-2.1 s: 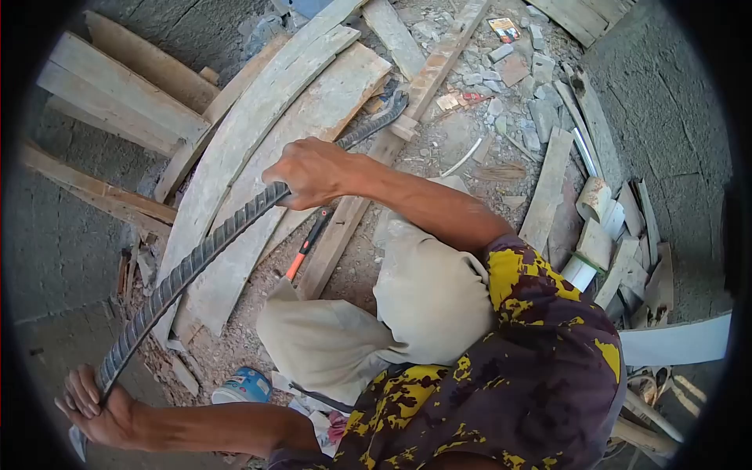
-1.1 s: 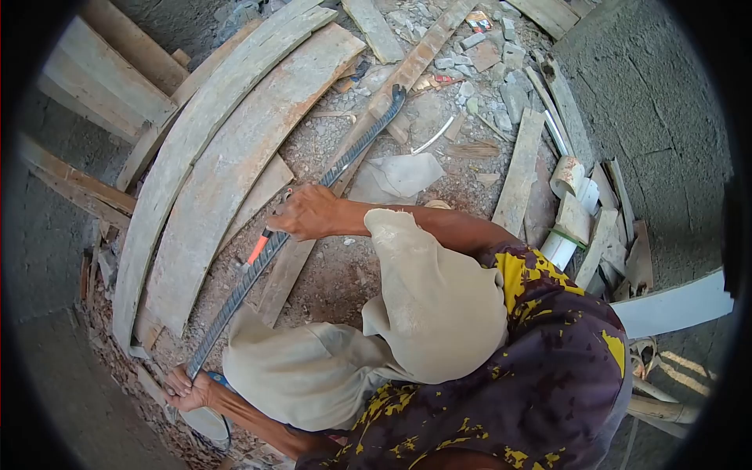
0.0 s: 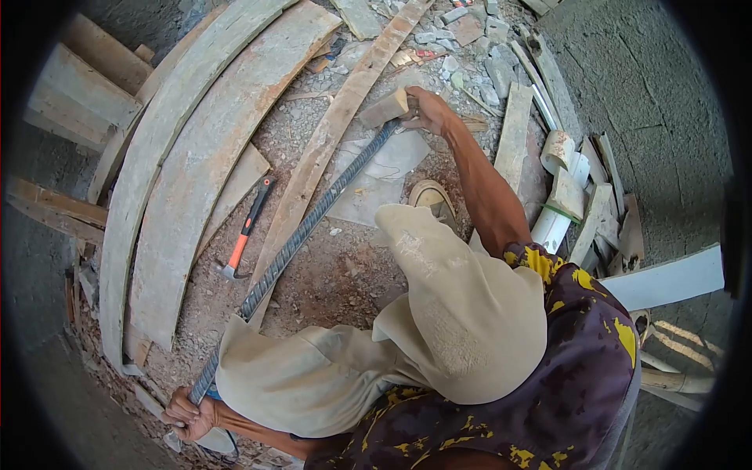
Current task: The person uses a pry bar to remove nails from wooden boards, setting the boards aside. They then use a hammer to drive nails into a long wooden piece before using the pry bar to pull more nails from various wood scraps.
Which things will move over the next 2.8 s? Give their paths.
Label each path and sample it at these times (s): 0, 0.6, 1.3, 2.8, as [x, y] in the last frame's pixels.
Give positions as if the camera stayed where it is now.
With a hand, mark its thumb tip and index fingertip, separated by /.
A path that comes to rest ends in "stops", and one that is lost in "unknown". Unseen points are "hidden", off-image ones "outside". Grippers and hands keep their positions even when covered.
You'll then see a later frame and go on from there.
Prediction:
ribbed steel pry bar: [294, 244] [312, 226] [256, 288] [205, 429]
small wooden block: [383, 109] [356, 140] [350, 142] [309, 225]
left hand: [174, 427]/[181, 423] [177, 431]/[183, 426] [142, 441]/[160, 443] unknown
right hand: [409, 86]/[396, 100] [392, 102]/[402, 99] [369, 152]/[357, 135] [332, 245]/[334, 213]

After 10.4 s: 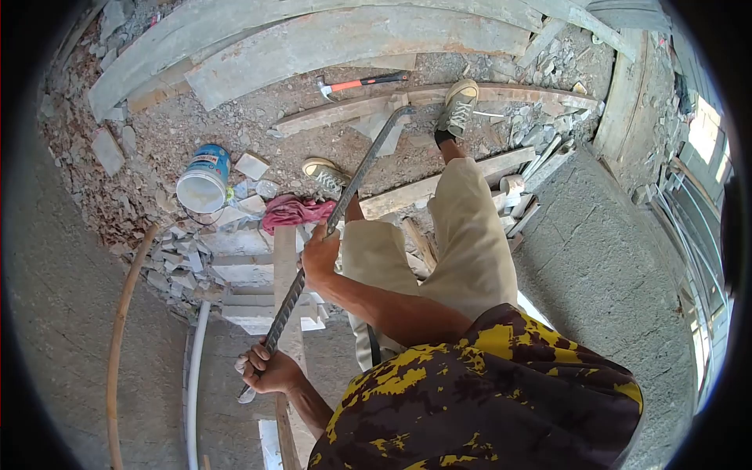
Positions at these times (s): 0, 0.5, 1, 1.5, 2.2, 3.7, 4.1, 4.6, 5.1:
ribbed steel pry bar: [327, 233] [311, 222] [318, 198] [308, 166] [284, 158] [400, 212] [479, 210] [501, 209] [501, 205]
small wooden block: [397, 105] [397, 105] [397, 105] [397, 105] [397, 105] [397, 105] [397, 113] [479, 81] [486, 82]
left hand: [246, 364]/[250, 364] [223, 333]/[226, 337] [206, 328]/[213, 337] [169, 266]/[173, 272] [183, 211]/[183, 217] [224, 271]/[218, 274] [401, 132]/[400, 103] [488, 108]/[491, 82] [468, 109]/[481, 92]
right hand: [323, 218]/[320, 233] [311, 212]/[315, 220] [423, 105]/[422, 110] [410, 108]/[409, 109] [407, 103]/[406, 107] [433, 187]/[419, 197] [513, 203]/[500, 206] [520, 196]/[511, 198] [516, 194]/[507, 197]

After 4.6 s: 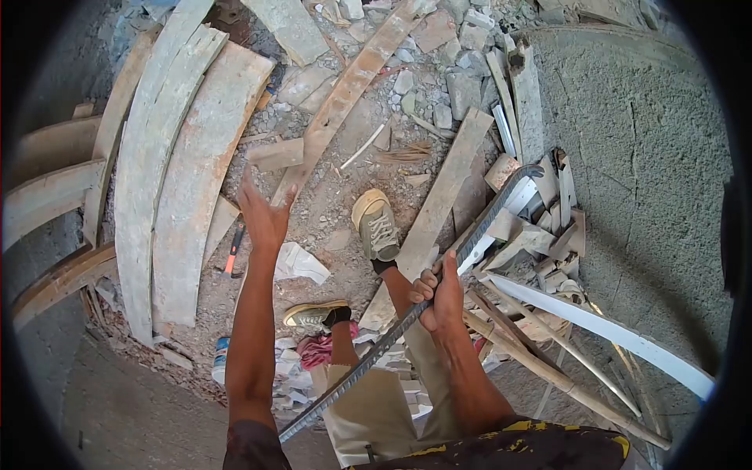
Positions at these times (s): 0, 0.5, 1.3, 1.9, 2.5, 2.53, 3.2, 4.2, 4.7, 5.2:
ribbed steel pry bar: [417, 311] [417, 303] [347, 304] [404, 324] [518, 380] [507, 390] [266, 386] hidden outside [302, 348]
left hand: [293, 187]/[250, 167] [320, 180]/[304, 152] outside/[351, 453] outside outside outside outside unknown
right hand: [456, 251]/[439, 270] [446, 254]/[430, 274] [350, 200]/[345, 232] [379, 165]/[372, 191] [437, 197]/[438, 218] [435, 215]/[434, 232] [295, 232]/[303, 230] [567, 81]/[580, 105] [431, 184]/[424, 183] [315, 269]/[326, 250]

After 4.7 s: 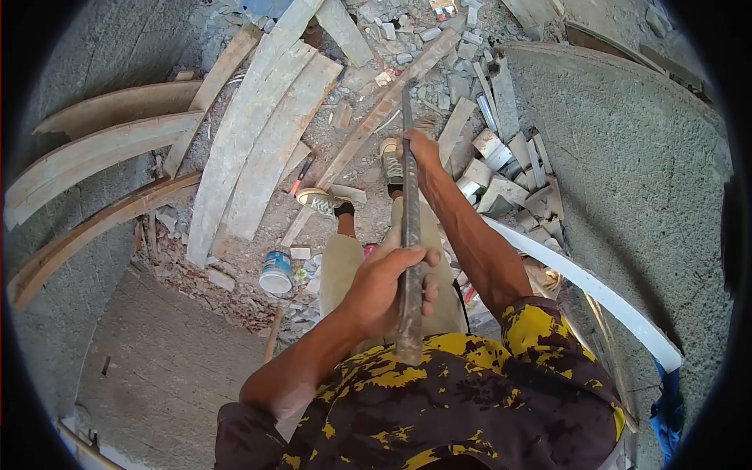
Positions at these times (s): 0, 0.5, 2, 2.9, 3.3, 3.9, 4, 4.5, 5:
ribbed steel pry bar: [411, 200] [357, 194] [356, 161] [371, 141] [351, 142] [434, 129] [450, 121] [491, 77] [461, 110]
small wooden block: [342, 115] [342, 115] [381, 106] [397, 98] [409, 98] stops
left hand: [418, 248]/[424, 235] [327, 282]/[329, 281] [312, 268]/[304, 281] [354, 269]/[343, 284] [317, 332]/[292, 315] [498, 224]/[474, 242] [538, 204]/[512, 218] [616, 143]/[593, 120] [572, 188]/[547, 165]
right hand: [405, 132]/[404, 132] [366, 167]/[370, 162] [386, 120]/[393, 110] [402, 108]/[404, 98] [412, 108]/[418, 110] [413, 97]/[405, 93] [421, 93]/[414, 88] [433, 78]/[430, 72] [424, 87]/[422, 85]

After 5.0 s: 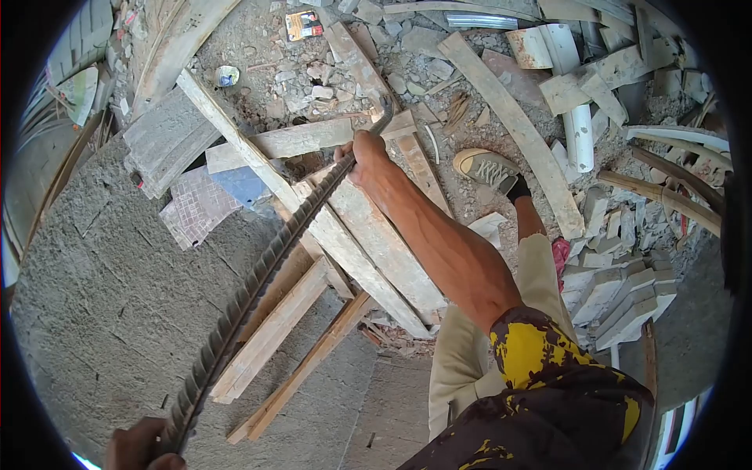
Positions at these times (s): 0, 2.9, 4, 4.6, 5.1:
ribbed steel pry bar: [300, 223] hidden [324, 465] [373, 407] outside
small wooden block: [396, 126] hidden [389, 165] stops

